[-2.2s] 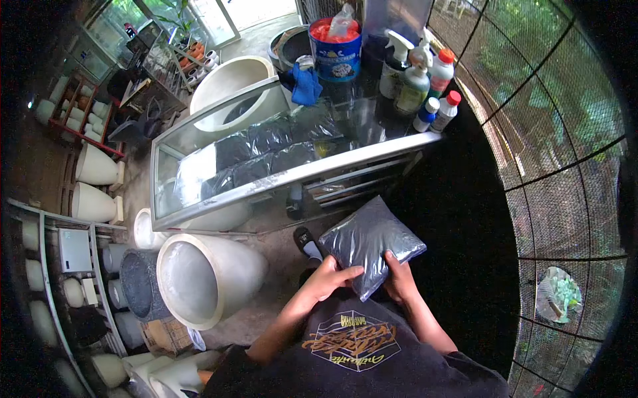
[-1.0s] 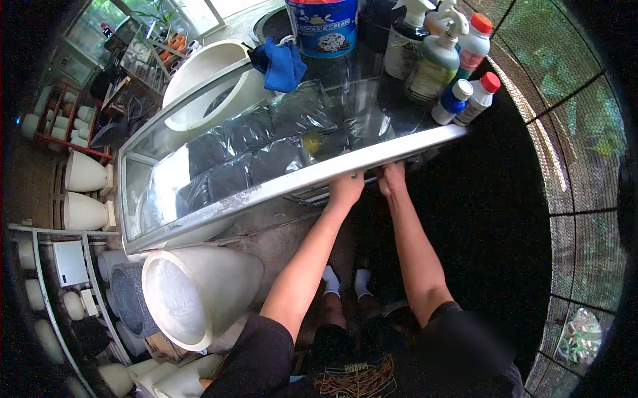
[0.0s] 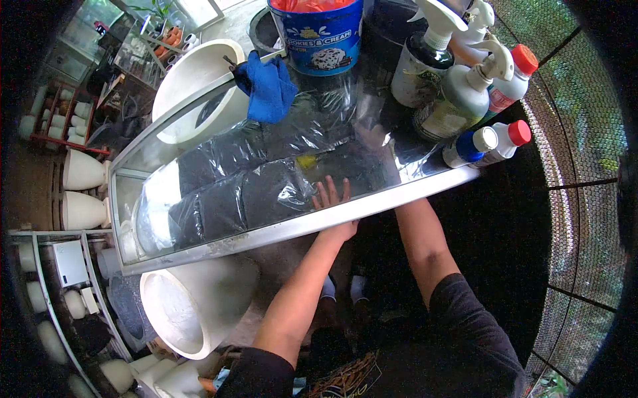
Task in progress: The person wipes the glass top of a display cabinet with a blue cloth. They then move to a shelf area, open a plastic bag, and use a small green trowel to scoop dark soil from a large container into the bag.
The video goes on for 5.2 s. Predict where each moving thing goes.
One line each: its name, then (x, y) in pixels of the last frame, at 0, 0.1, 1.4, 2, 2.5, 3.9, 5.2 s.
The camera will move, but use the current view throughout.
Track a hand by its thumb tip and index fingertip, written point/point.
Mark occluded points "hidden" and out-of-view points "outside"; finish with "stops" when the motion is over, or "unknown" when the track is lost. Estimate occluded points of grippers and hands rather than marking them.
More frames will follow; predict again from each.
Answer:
clear plastic bag of dark soil: (357, 169) (358, 166) (314, 178) stops
blue cloth: (266, 88) (266, 88) (266, 88) (277, 62) (171, 155) (169, 128) (162, 165)
left hand: (356, 217)/(346, 180) (356, 217)/(345, 180) (226, 292)/(225, 266) (147, 248)/(147, 241) (146, 231)/(140, 222) (183, 111)/(178, 101) (158, 169)/(152, 158)
right hand: (361, 123)/(360, 122) (362, 128)/(362, 125) (344, 235)/(346, 201) (272, 67)/(276, 53) (166, 150)/(164, 143) (302, 170)/(311, 157) (330, 165)/(324, 162)

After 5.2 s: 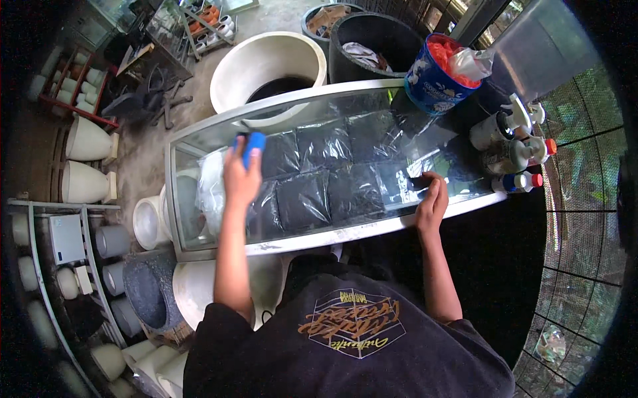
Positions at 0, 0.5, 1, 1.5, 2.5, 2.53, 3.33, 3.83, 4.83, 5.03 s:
blue cloth: (251, 147) (265, 194) (209, 205) (285, 209) (287, 221) (266, 223) (324, 233) (173, 220) (317, 167) (178, 228)
left hand: (257, 151)/(241, 138) (234, 185)/(246, 175) (214, 205)/(198, 205) (256, 202)/(264, 214) (275, 222)/(275, 216) (250, 224)/(251, 219) (337, 232)/(325, 220) (181, 214)/(174, 213) (285, 154)/(298, 144) (169, 226)/(174, 221)
right hand: (438, 180)/(425, 175) (452, 183)/(452, 175) (448, 178)/(442, 171) (447, 177)/(439, 170) (439, 179)/(430, 176) (440, 179)/(430, 176) (435, 180)/(428, 179) stops

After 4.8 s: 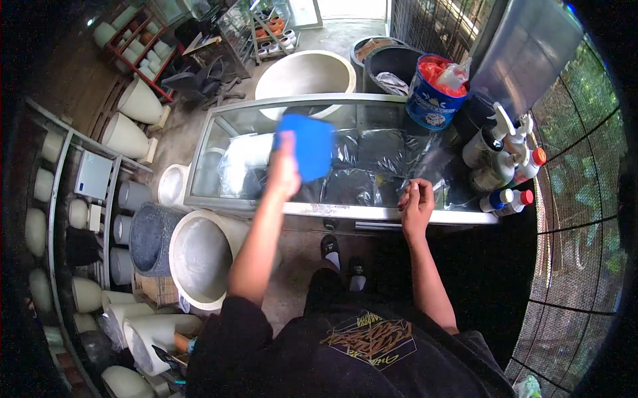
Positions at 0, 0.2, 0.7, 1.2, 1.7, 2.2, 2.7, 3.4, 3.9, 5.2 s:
blue cloth: (306, 147) (191, 174) (224, 185) (323, 162) (285, 139) (328, 169) (296, 109) (339, 145) (392, 317) (443, 209)
left hand: (284, 132)/(301, 133) (185, 168)/(190, 171) (241, 178)/(228, 174) (311, 163)/(314, 168) (305, 135)/(294, 131) (309, 155)/(324, 156) (301, 120)/(296, 120) (338, 135)/(329, 149) (406, 318)/(419, 294) (266, 167)/(263, 166)
right hand: (415, 184)/(411, 183) (410, 184)/(406, 183) (409, 182)/(407, 181) (410, 181)/(407, 181) (408, 180)/(404, 180) (413, 179)/(406, 179) (414, 179)/(407, 179) (428, 173)/(409, 172) (412, 304)/(391, 290) (447, 220)/(461, 204)

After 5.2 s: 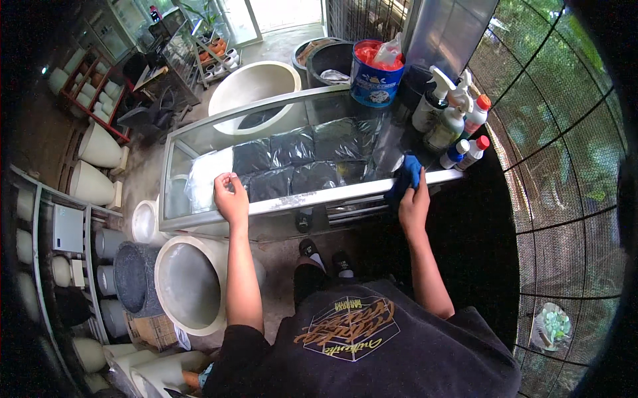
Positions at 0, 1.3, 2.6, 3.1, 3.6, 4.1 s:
blue cloth: (407, 176) (347, 128) (387, 129) (336, 121) (314, 89) (273, 132)
right hand: (413, 185)/(422, 167) (352, 131)/(352, 120) (388, 132)/(397, 125) (336, 126)/(343, 118) (317, 90)/(318, 89) (279, 124)/(277, 125)

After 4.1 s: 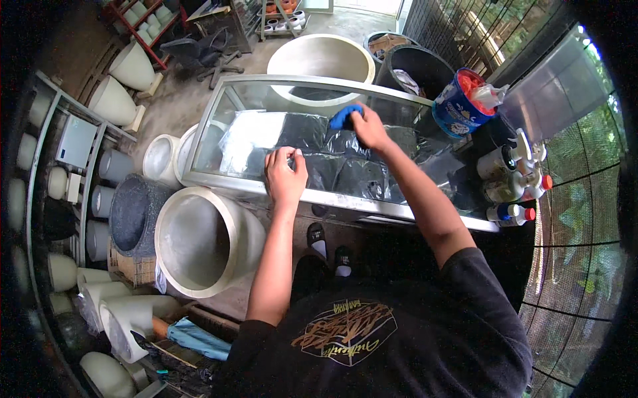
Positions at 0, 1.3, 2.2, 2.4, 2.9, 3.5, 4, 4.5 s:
blue cloth: (345, 117) (404, 131) (454, 178) (419, 172) (437, 191) (450, 202) (360, 217) (392, 195)
left hand: (299, 152)/(295, 153) (303, 153)/(296, 154) (308, 154)/(302, 152) (309, 153)/(303, 152) stops
right hand: (355, 113)/(351, 111) (405, 139)/(412, 129) (458, 179)/(463, 176) (419, 179)/(428, 175) (442, 192)/(451, 187) (455, 210)/(467, 203) (374, 218)/(381, 205) (379, 199)/(392, 181)

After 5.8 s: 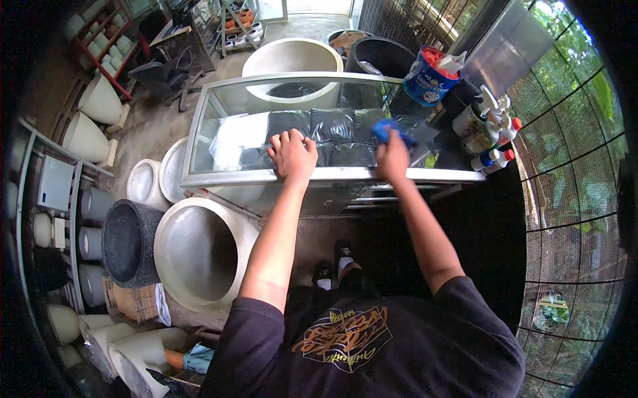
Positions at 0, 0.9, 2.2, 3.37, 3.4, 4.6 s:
blue cloth: (391, 132) (357, 167) (368, 173) (344, 213) (351, 221) (445, 175)
left hand: (305, 140)/(299, 140) (308, 140)/(299, 135) (304, 138)/(291, 126) (299, 134)/(282, 126) (300, 134)/(283, 125) (311, 136)/(291, 125)
right hand: (385, 146)/(390, 132) (369, 165)/(368, 152) (374, 156)/(364, 153) (349, 197)/(345, 199) (361, 198)/(356, 200) (434, 175)/(451, 167)

